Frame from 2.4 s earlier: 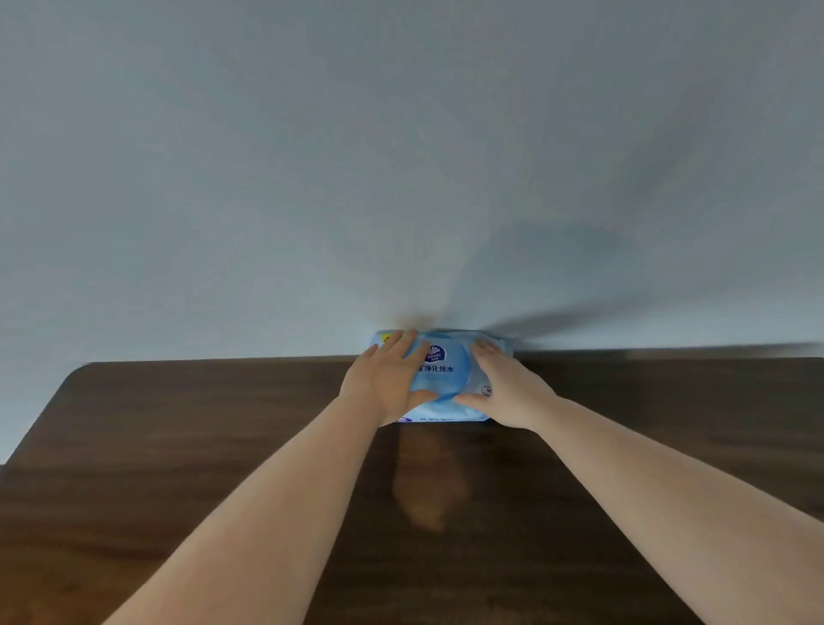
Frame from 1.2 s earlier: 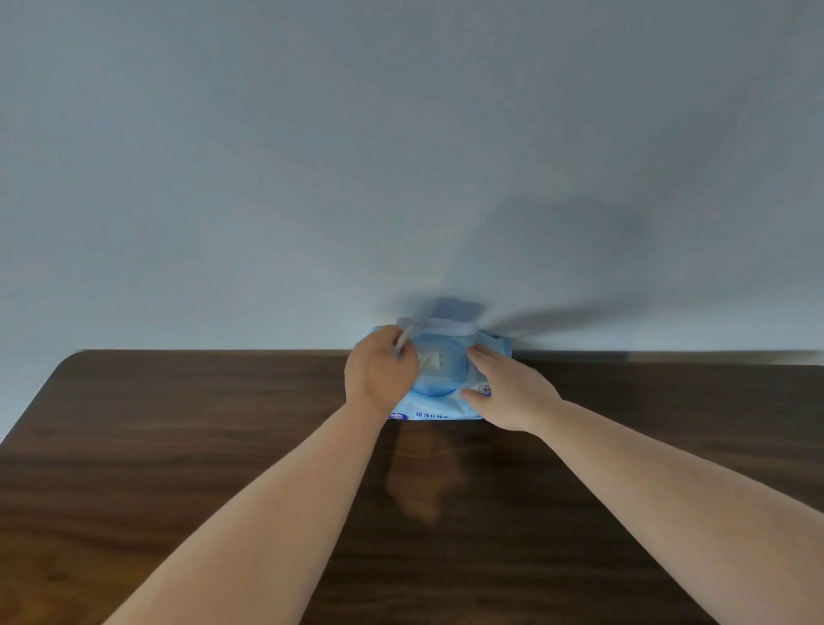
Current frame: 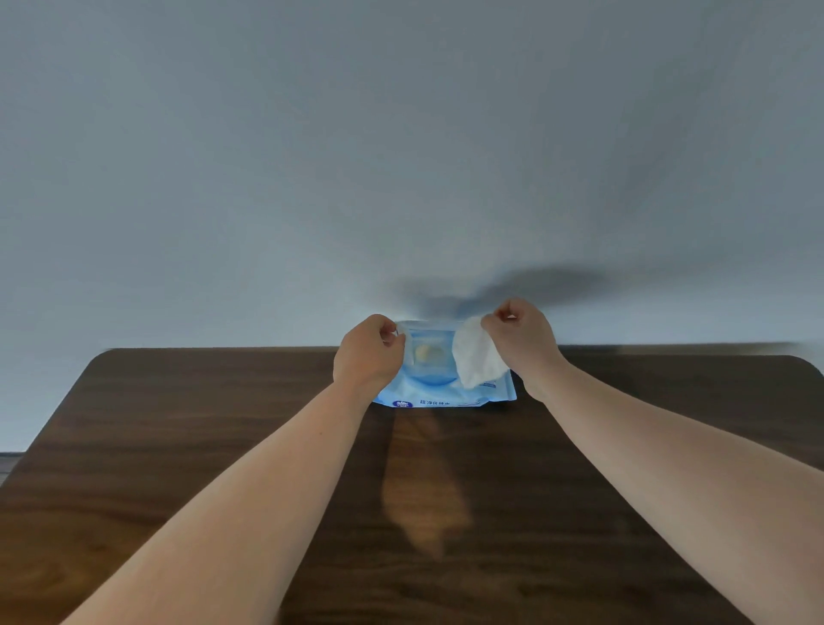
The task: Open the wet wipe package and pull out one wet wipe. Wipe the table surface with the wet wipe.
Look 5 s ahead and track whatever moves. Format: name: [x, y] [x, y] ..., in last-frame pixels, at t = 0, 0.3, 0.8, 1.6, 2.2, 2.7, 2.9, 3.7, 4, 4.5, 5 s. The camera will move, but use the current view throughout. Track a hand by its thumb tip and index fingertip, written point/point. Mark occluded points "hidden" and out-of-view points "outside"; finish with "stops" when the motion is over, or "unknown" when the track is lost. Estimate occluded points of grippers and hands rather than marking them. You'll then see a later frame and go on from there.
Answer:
white wet wipe: [478, 353] [477, 357] [397, 491] [192, 484] [92, 479] [312, 461] [452, 467] outside [718, 493] [342, 495] [126, 504]
left hand: [395, 332]/[393, 331] [378, 350]/[377, 347] [298, 455]/[285, 430] [150, 593]/[96, 543] [152, 586]/[104, 536] [243, 568]/[208, 505] [370, 532]/[336, 465] [674, 547]/[624, 463] [625, 555]/[580, 477] outside/[156, 586] outside/[150, 580]
right hand: [488, 315]/[490, 321] [484, 319]/[478, 298] [391, 494]/[418, 519] [157, 506]/[178, 452] [53, 506]/[73, 452] [281, 477]/[305, 426] [422, 475]/[444, 426] [804, 488]/outside [690, 490]/[717, 455] [312, 511]/[337, 455] [89, 530]/[114, 471]

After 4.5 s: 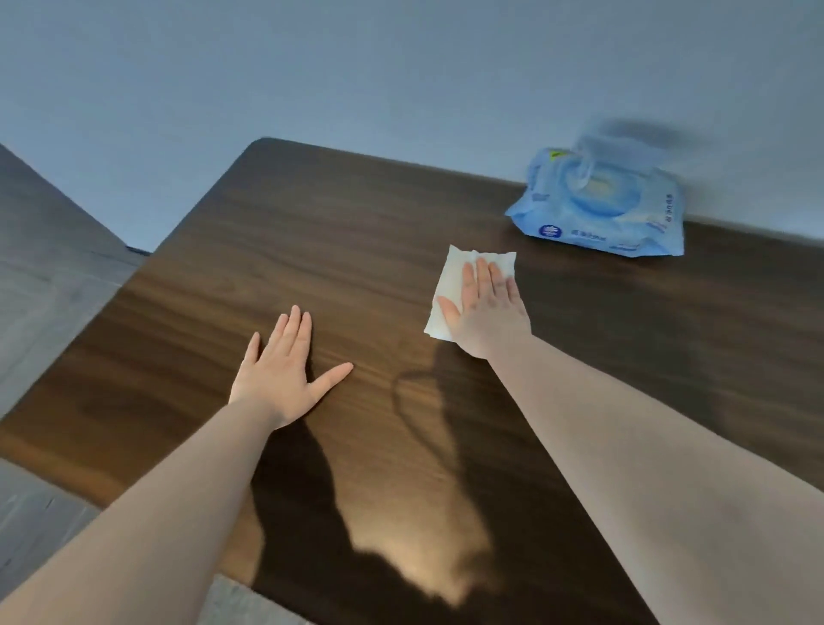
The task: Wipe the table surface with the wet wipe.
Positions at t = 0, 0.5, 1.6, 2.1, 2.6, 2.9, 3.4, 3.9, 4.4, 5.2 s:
white wet wipe: [470, 294] [278, 255] [639, 320] outside outside [669, 412] [317, 323] [197, 312] [417, 348] outside
left hand: [350, 364]/[305, 310] [329, 356]/[301, 305] [476, 359]/[449, 305] [736, 420]/[695, 343] [701, 423]/[666, 348] [485, 403]/[452, 338] [256, 418]/[204, 365] [245, 420]/[204, 362] [319, 433]/[288, 367] outside/[782, 422]
right hand: [443, 296]/[470, 260] [251, 261]/[270, 226] [607, 317]/[636, 285] outside outside [639, 405]/[681, 369] [287, 333]/[316, 290] [164, 324]/[183, 279] [385, 354]/[413, 311] outside

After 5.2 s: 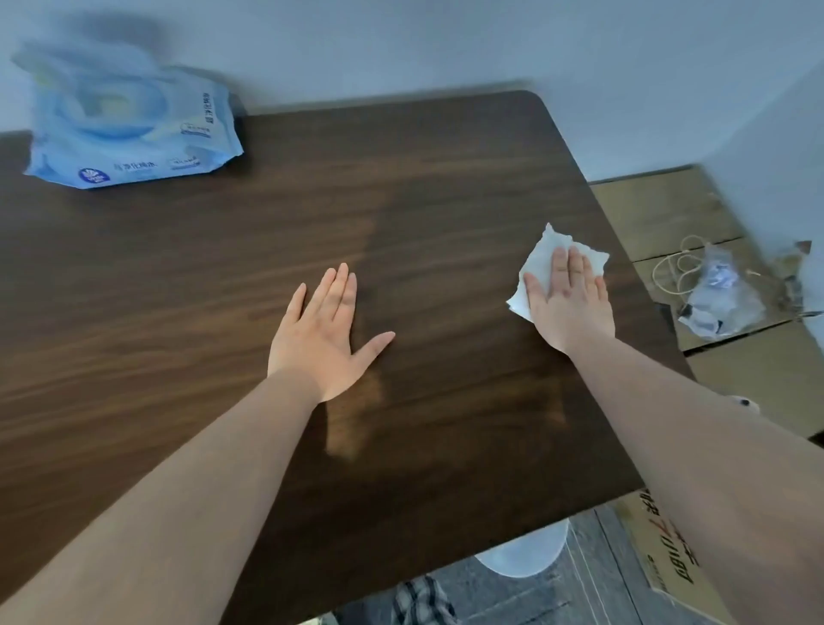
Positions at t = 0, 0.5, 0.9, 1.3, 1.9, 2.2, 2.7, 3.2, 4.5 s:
white wet wipe: [556, 274] [434, 273] [89, 332] outside outside outside [228, 357] [550, 346] outside
left hand: [390, 328]/[351, 267] [261, 361]/[216, 300] outside outside outside outside [77, 473]/[19, 409] [387, 403]/[349, 326] outside
right hand: [530, 275]/[563, 247] [404, 277]/[437, 239] [42, 355]/[75, 291] outside outside outside [192, 380]/[218, 316] [517, 350]/[552, 311] outside

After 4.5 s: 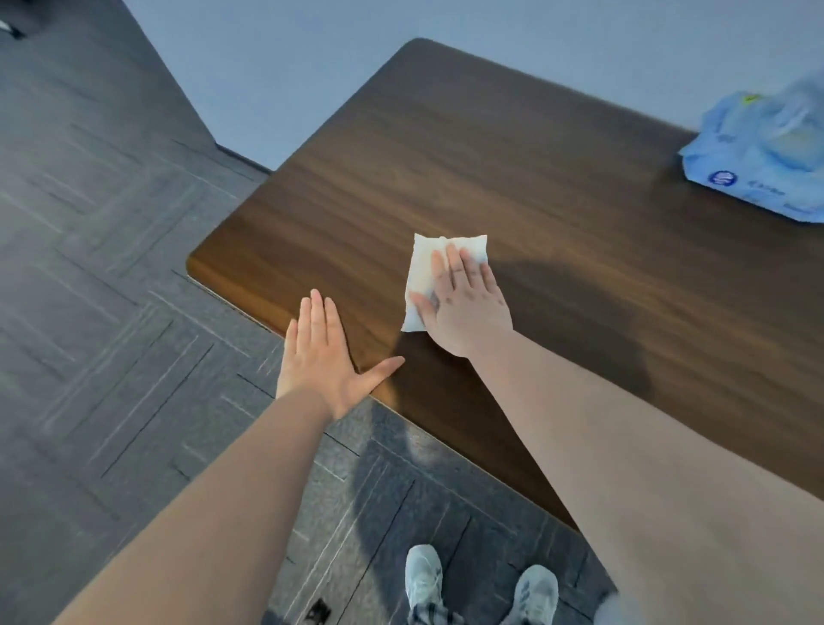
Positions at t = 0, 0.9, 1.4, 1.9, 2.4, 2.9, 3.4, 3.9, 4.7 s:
white wet wipe: [445, 282] [450, 300] outside outside outside [618, 398] [361, 283] [327, 284] outside
left hand: [402, 353]/[326, 292] [400, 358]/[328, 297] [663, 456]/[610, 357] [781, 538]/[721, 416] [772, 526]/[722, 414] [402, 328]/[369, 271] [325, 333]/[296, 251] [323, 360]/[300, 248] [706, 497]/[705, 387]
right hand: [416, 290]/[438, 248] [421, 305]/[446, 262] [823, 493]/outside outside outside [586, 387]/[636, 356] [327, 283]/[367, 246] [294, 289]/[324, 250] [808, 567]/outside

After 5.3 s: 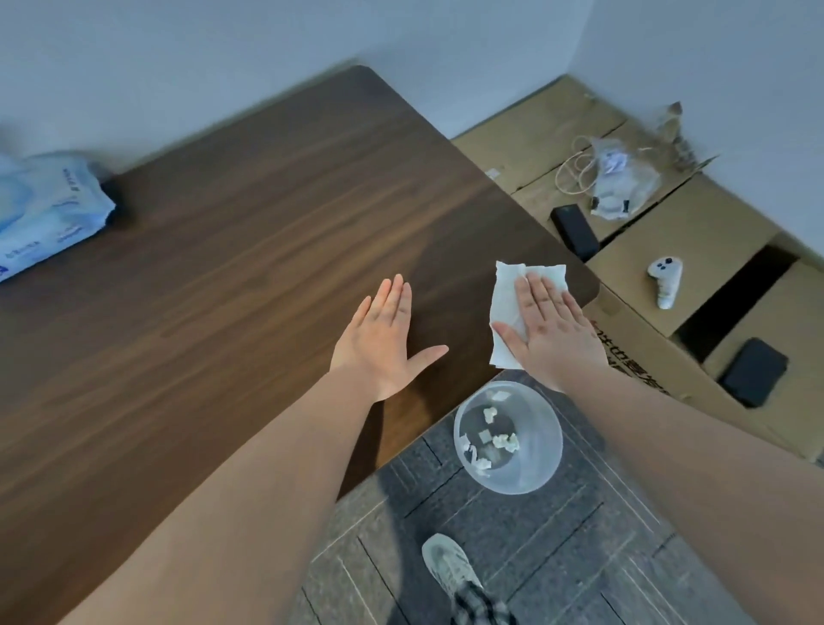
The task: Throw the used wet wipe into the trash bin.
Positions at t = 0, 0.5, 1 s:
white wet wipe: [528, 316] [575, 324] [554, 400]
left hand: [446, 340]/[409, 276] [563, 305]/[529, 249] [561, 306]/[531, 249]
right hand: [499, 322]/[525, 272] [572, 339]/[570, 320] [559, 404]/[555, 413]

